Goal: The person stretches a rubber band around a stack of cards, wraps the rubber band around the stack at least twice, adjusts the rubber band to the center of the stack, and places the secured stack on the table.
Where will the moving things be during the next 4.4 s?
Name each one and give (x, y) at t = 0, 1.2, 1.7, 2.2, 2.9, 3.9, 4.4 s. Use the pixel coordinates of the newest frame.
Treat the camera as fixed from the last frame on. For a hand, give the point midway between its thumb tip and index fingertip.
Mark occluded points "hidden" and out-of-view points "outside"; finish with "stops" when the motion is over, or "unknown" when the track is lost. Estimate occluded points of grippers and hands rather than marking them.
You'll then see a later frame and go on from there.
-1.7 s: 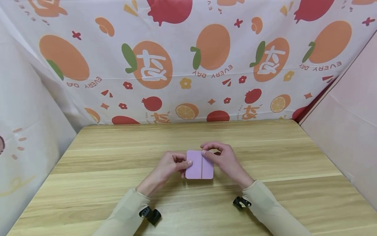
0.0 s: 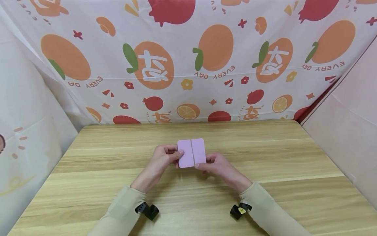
pink card stack with rubber band: (191, 153) (191, 155) (193, 156) (194, 157) (195, 159) (199, 162) (198, 165)
left hand: (174, 154) (173, 156) (175, 158) (174, 152) (176, 165) (182, 167) (181, 169)
right hand: (186, 167) (189, 152) (188, 158) (189, 161) (191, 166) stops

